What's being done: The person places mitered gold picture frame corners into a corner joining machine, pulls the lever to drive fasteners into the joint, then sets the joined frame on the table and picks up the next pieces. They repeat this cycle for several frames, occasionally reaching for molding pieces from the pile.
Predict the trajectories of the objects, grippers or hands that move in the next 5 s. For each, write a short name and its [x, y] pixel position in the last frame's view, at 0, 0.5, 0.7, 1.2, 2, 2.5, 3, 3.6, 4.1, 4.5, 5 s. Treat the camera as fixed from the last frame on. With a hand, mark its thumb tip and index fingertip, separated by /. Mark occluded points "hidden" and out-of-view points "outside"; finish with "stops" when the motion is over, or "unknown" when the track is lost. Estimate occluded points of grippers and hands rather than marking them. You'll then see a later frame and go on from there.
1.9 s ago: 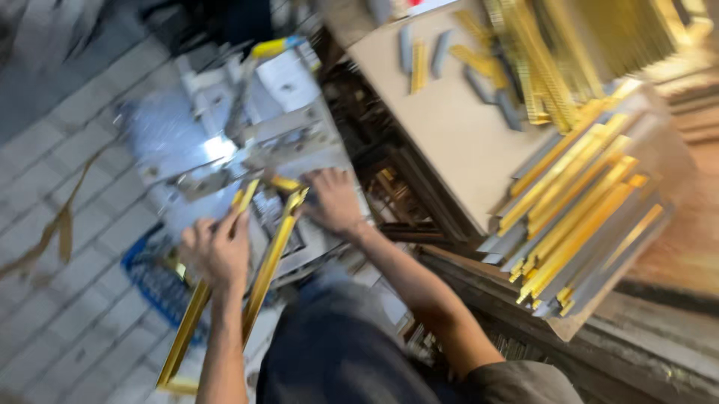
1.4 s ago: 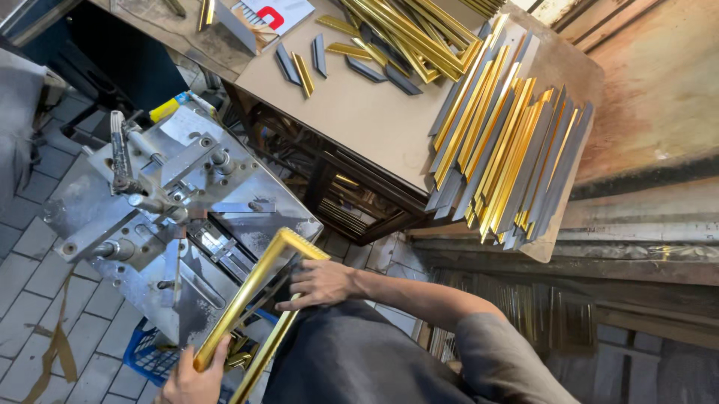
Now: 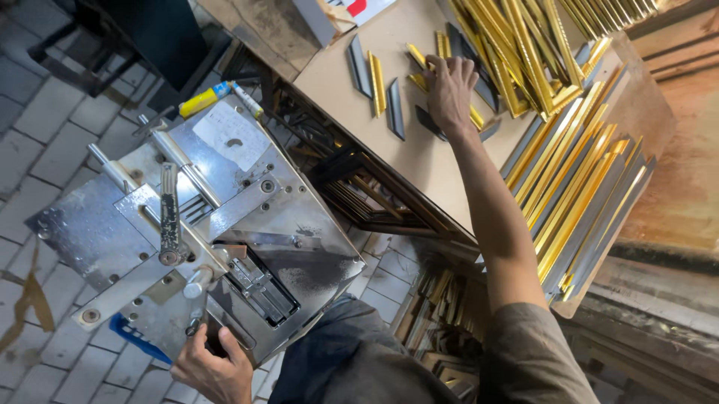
short gold mitered molding piece: [419, 58] [347, 235] [315, 316] [242, 312] [205, 279] [202, 280] [207, 277] [208, 275] [326, 139] hidden hidden
long gold mitered molding strip: hidden hidden hidden [553, 170] [319, 243] [323, 252] [325, 249] [333, 248] [403, 183] [456, 92] [456, 92]
short gold mitered molding piece: [430, 122] [430, 122] [430, 122] [430, 122] [430, 122] [430, 122] [430, 122] [430, 122] [430, 122] [430, 122] [351, 222]
left hand: [226, 328]/[203, 330] [278, 319]/[254, 296] [292, 294]/[288, 274] [240, 313]/[220, 306] [218, 287]/[204, 280] [218, 277]/[202, 275] [227, 276]/[206, 274] [221, 277]/[206, 279] [191, 306]/[179, 294] [188, 310]/[176, 295] [301, 293]/[300, 269]
right hand: [424, 71]/[426, 58] [366, 222]/[364, 216] [358, 284]/[360, 281] [531, 169]/[549, 169] [377, 260]/[364, 246] [273, 244]/[259, 231] [274, 245]/[269, 232] [274, 247]/[274, 230] [445, 232]/[443, 218] [433, 126]/[444, 109] [338, 285]/[334, 280]

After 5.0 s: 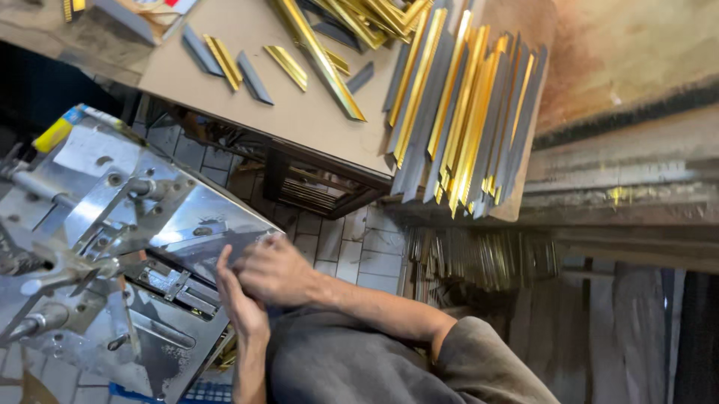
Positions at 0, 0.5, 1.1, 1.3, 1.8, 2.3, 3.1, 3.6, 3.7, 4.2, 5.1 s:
short gold mitered molding piece: hidden hidden hidden hidden hidden hidden outside [232, 57] [230, 71] [222, 136] [195, 228]
long gold mitered molding strip: [318, 56] [318, 56] [318, 56] [318, 56] [318, 56] [318, 56] [318, 56] [308, 22] [302, 28] [247, 261] [212, 328]
short gold mitered molding piece: [251, 196] [205, 323] [150, 311] [166, 290] [149, 276] [154, 282] outside outside outside outside outside
long gold mitered molding strip: [417, 84] [423, 76] [260, 250] [248, 246] [219, 243] [217, 242] [236, 330] [208, 343] [212, 339] [221, 403] [129, 386]
left hand: [221, 280]/[221, 261] [221, 317]/[197, 318] [169, 329]/[157, 326] [164, 312]/[150, 305] [161, 290]/[118, 302] [159, 290]/[118, 304] [253, 304]/[236, 285] [216, 324]/[206, 320] [218, 318]/[210, 312] [237, 366]/[224, 376] [167, 322]/[142, 310]
right hand: [256, 261]/[248, 258] [397, 118]/[425, 97] [344, 228]/[323, 218] [311, 233]/[289, 225] [200, 248]/[181, 238] [195, 247]/[185, 240] [278, 286]/[267, 262] [338, 91]/[352, 90] [336, 101]/[345, 116] [260, 239]/[266, 203] [205, 251]/[183, 247]

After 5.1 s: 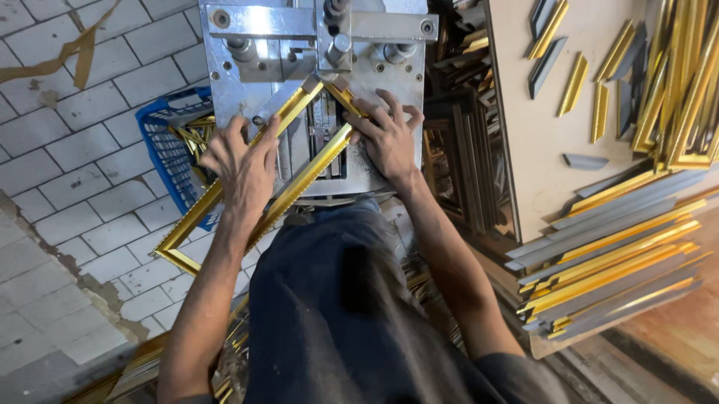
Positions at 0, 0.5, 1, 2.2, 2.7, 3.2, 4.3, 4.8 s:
short gold mitered molding piece: [346, 102] [348, 106] [356, 96] [189, 275] [183, 256] [181, 256] hidden hidden
long gold mitered molding strip: [298, 187] [302, 190] [304, 183] [245, 194] [242, 168] [242, 168] [630, 52] hidden
short gold mitered molding piece: [178, 261] [181, 264] [184, 257] [357, 130] [346, 98] [349, 100] hidden hidden
long gold mitered molding strip: [238, 168] [244, 172] [244, 165] [293, 222] [289, 194] [288, 194] hidden hidden
left hand: [278, 147]/[279, 121] [298, 128]/[294, 109] [298, 123]/[290, 101] [340, 114]/[329, 103] [297, 123]/[292, 104] [299, 127]/[294, 108] [264, 152]/[243, 139] [277, 163]/[268, 147]
right hand: [354, 135]/[349, 115] [356, 137]/[375, 121] [356, 132]/[364, 111] [352, 145]/[370, 107] [350, 140]/[361, 102] [354, 138]/[368, 108] [611, 152]/[622, 142] [550, 98]/[570, 95]

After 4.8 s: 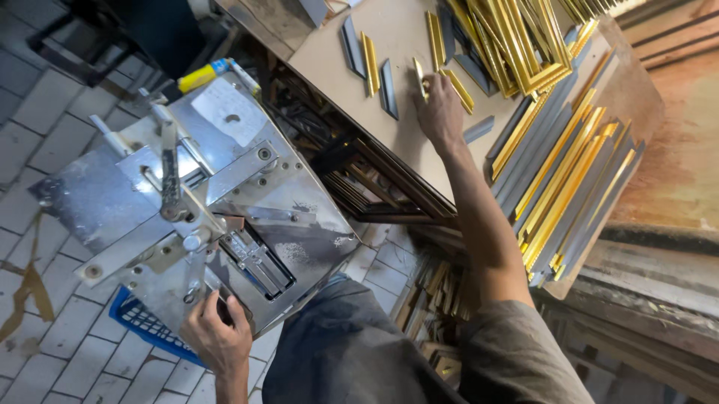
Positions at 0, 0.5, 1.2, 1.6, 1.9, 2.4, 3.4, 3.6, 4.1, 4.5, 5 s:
short gold mitered molding piece: [422, 81] [294, 293] [235, 331] [234, 332] [228, 303] [218, 257] [208, 251] [211, 245] [261, 268] [300, 181] [346, 80]
long gold mitered molding strip: hidden hidden [537, 162] [533, 162] [627, 133] [318, 230] [324, 228] [326, 228] [355, 245] [437, 94] [437, 94]
short gold mitered molding piece: [388, 90] [388, 90] [388, 90] [388, 90] [388, 90] [388, 90] [388, 90] [388, 90] [388, 90] [388, 90] [317, 196]
left hand: [232, 299]/[213, 293] [273, 284]/[276, 266] [234, 324]/[234, 314] [234, 326]/[234, 316] [242, 328]/[219, 326] [222, 274]/[217, 259] [213, 255]/[189, 259] [215, 251]/[199, 250] [202, 298]/[184, 288] [205, 292]/[178, 286] [285, 279]/[286, 253]
right hand: [413, 93]/[426, 80] [317, 308]/[316, 294] [512, 183]/[527, 181] [505, 174]/[528, 173] [541, 172]/[569, 167] [378, 245]/[363, 232] [275, 225]/[270, 213] [272, 224]/[268, 209] [401, 254]/[392, 248] [397, 111]/[411, 86] [337, 269]/[337, 263]

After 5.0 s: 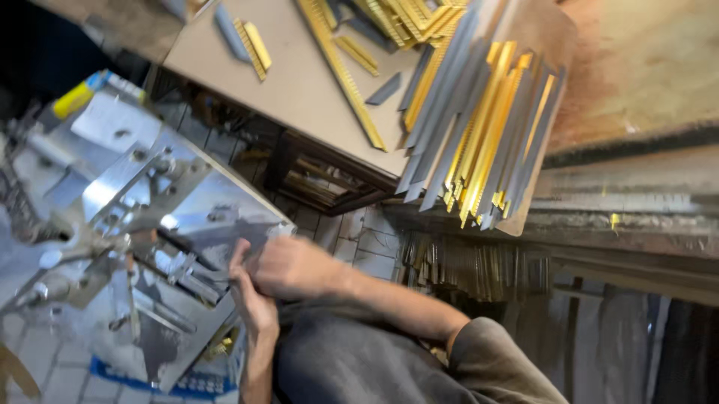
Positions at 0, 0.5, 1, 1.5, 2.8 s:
short gold mitered molding piece: [232, 69] outside hidden hidden hidden
short gold mitered molding piece: [231, 188] [179, 326] [167, 296] [155, 269] [146, 265]
long gold mitered molding strip: hidden [455, 95] [462, 61] [287, 234] [260, 219]
left hand: [222, 281]/[224, 257] [169, 322]/[166, 315] [198, 323]/[178, 328] [163, 296]/[149, 287] [157, 276]/[125, 279]
right hand: [274, 258]/[271, 252] [429, 116]/[453, 95] [443, 101]/[445, 108] [347, 232]/[324, 221] [204, 233]/[201, 223]

